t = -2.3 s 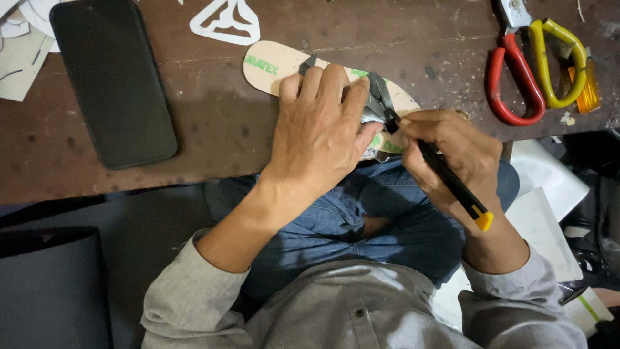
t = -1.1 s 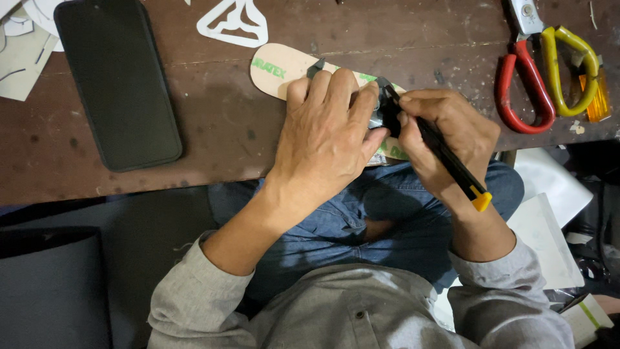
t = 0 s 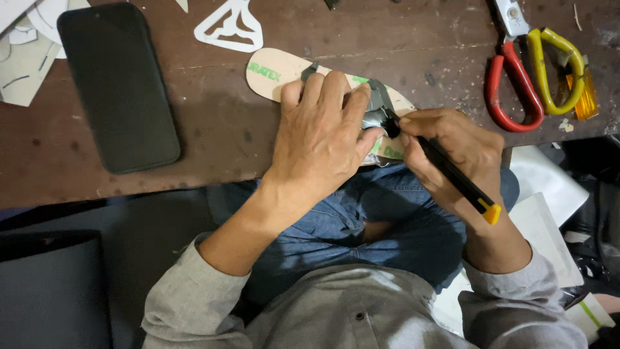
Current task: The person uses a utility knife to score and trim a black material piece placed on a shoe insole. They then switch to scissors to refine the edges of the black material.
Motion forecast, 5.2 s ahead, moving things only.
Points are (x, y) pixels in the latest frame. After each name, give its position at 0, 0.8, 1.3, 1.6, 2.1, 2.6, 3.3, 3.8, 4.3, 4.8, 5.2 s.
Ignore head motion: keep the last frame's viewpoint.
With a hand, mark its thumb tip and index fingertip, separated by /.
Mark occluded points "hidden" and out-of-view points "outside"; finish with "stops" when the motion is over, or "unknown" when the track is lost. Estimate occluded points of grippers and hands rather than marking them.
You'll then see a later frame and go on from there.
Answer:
black and yellow utility knife: (446, 167) (443, 174) (441, 172) (444, 170) (445, 170) (445, 170) (459, 168) (459, 169) (461, 170) (455, 180) (457, 185)
black triangular material piece: (375, 107) (384, 104) (383, 106) (380, 104) (389, 102) (391, 104) (386, 104) (386, 103) (387, 107) (380, 103) (379, 103)
beige insole with green print: (333, 101) (333, 101) (333, 101) (333, 101) (333, 101) (333, 101) (333, 101) (333, 101) (333, 101) (341, 108) (347, 111)
left hand: (379, 135)/(362, 92) (380, 109)/(389, 78) (378, 114)/(387, 73) (375, 112)/(380, 73) (368, 96)/(376, 71) (374, 105)/(384, 75) (369, 106)/(381, 82) (369, 106)/(379, 82) (376, 103)/(388, 81) (363, 98)/(379, 72) (364, 110)/(385, 81)
right hand: (405, 131)/(403, 129) (416, 138)/(410, 141) (416, 137)/(410, 134) (414, 138)/(406, 133) (413, 134)/(409, 124) (413, 133)/(407, 126) (424, 130)/(423, 124) (429, 130)/(426, 123) (428, 131)/(427, 127) (416, 144)/(418, 140) (424, 146)/(423, 140)

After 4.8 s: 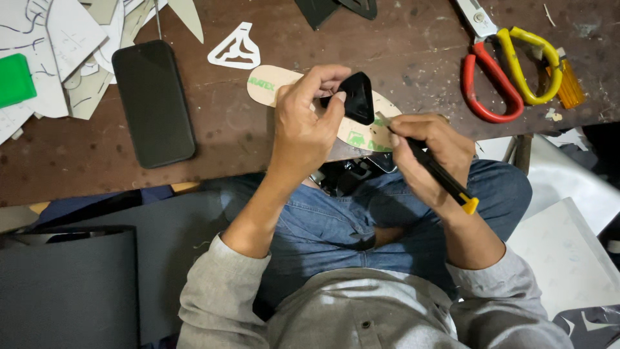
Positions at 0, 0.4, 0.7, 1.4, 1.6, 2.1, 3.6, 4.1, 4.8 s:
black and yellow utility knife: (429, 163) (429, 166) (421, 160) (435, 158) (411, 150) (412, 147) (385, 136) (381, 134) (376, 135)
black triangular material piece: (356, 99) (356, 99) (350, 105) (344, 109) (343, 108) (340, 112) (335, 116) (333, 114) (335, 109)
left hand: (341, 96)/(350, 73) (344, 107)/(357, 80) (329, 109)/(349, 91) (340, 131)/(345, 119) (344, 132)/(346, 118) (348, 134)/(333, 80) (348, 133)/(333, 108) (349, 132)/(334, 108) (344, 127)/(332, 114)
right hand: (391, 133)/(392, 129) (396, 133)/(395, 128) (389, 130)/(387, 128) (403, 126)/(403, 117) (380, 121)/(382, 107) (383, 119)/(384, 114) (353, 108)/(352, 105) (349, 108)/(348, 106) (348, 111)/(348, 111)

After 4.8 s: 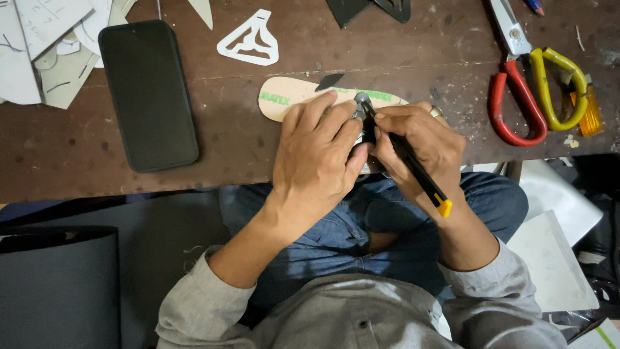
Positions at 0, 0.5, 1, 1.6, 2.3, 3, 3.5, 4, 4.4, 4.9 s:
black and yellow utility knife: (407, 157) (407, 160) (409, 165) (411, 173) (416, 183) (427, 183) (415, 156) (412, 155) stops
right hand: (378, 127)/(378, 127) (379, 130)/(378, 130) (381, 132)/(380, 136) (384, 139)/(384, 141) (389, 148)/(388, 151) (394, 152)/(393, 149) (384, 124)/(381, 125) (382, 123)/(378, 122) (382, 124)/(379, 123) (378, 127)/(378, 124)

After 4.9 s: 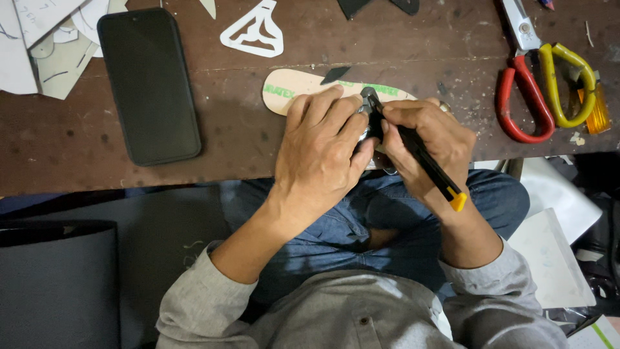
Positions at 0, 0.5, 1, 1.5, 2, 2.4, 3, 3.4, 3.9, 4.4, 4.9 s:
black and yellow utility knife: (417, 152) (420, 159) (423, 168) (425, 175) (426, 179) (419, 182) (427, 185) (426, 174) (417, 171) (417, 179) (433, 172)
left hand: (373, 137)/(362, 119) (376, 135)/(362, 123) (377, 136)/(362, 124) (376, 135)/(362, 124) (377, 134)/(361, 124) (376, 139)/(362, 92) (364, 117)/(369, 82) (362, 118)/(365, 78) (361, 117)/(362, 76) (356, 115)/(357, 87) (362, 123)/(363, 90)
right hand: (385, 122)/(385, 119) (390, 126)/(387, 127) (395, 133)/(392, 137) (398, 141)/(395, 141) (399, 143)/(396, 145) (392, 153)/(394, 149) (402, 151)/(400, 152) (398, 135)/(398, 133) (391, 132)/(392, 132) (386, 144)/(386, 140) (397, 136)/(402, 130)

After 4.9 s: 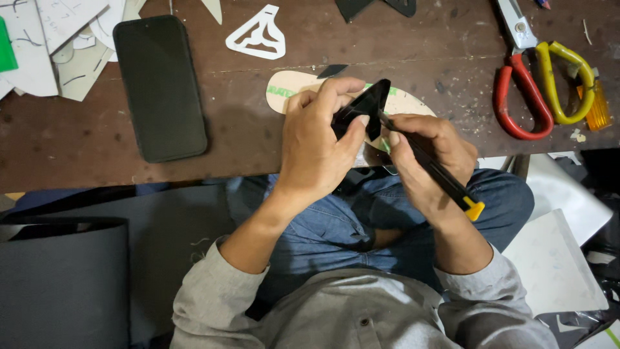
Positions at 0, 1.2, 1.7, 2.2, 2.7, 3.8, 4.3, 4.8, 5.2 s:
black and yellow utility knife: (431, 167) (405, 172) (407, 179) (399, 170) (406, 179) (419, 164) (415, 169) (416, 166) (443, 173)
black triangular material piece: (365, 109) (360, 111) (361, 110) (359, 113) (360, 112) (365, 116) (368, 124) (368, 122) (368, 117)
left hand: (362, 120)/(362, 89) (352, 120)/(363, 98) (354, 117)/(360, 95) (352, 119)/(362, 99) (353, 119)/(360, 97) (360, 128)/(368, 98) (362, 110)/(361, 113) stops
right hand: (395, 132)/(400, 126) (377, 134)/(380, 132) (381, 136)/(384, 137) (371, 132)/(373, 132) (378, 137)/(381, 138) (392, 123)/(393, 122) (387, 130)/(390, 127) (386, 131)/(387, 125) (400, 149)/(415, 130)

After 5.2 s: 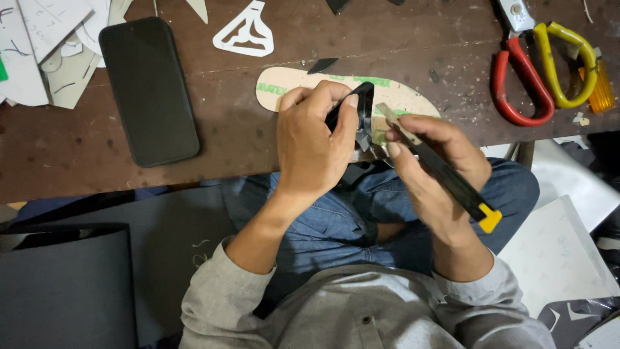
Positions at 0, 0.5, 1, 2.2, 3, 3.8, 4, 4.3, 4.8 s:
black and yellow utility knife: (438, 166) (431, 162) (423, 154) (417, 156) (416, 157) (453, 116) (439, 86) (420, 86) (420, 86)
right hand: (393, 143)/(407, 122) (392, 128)/(393, 123) (385, 118)/(389, 108) (381, 121)/(385, 110) (381, 123)/(385, 112) (437, 74)/(434, 70) (434, 60)/(424, 45) (468, 76)/(460, 59) outside

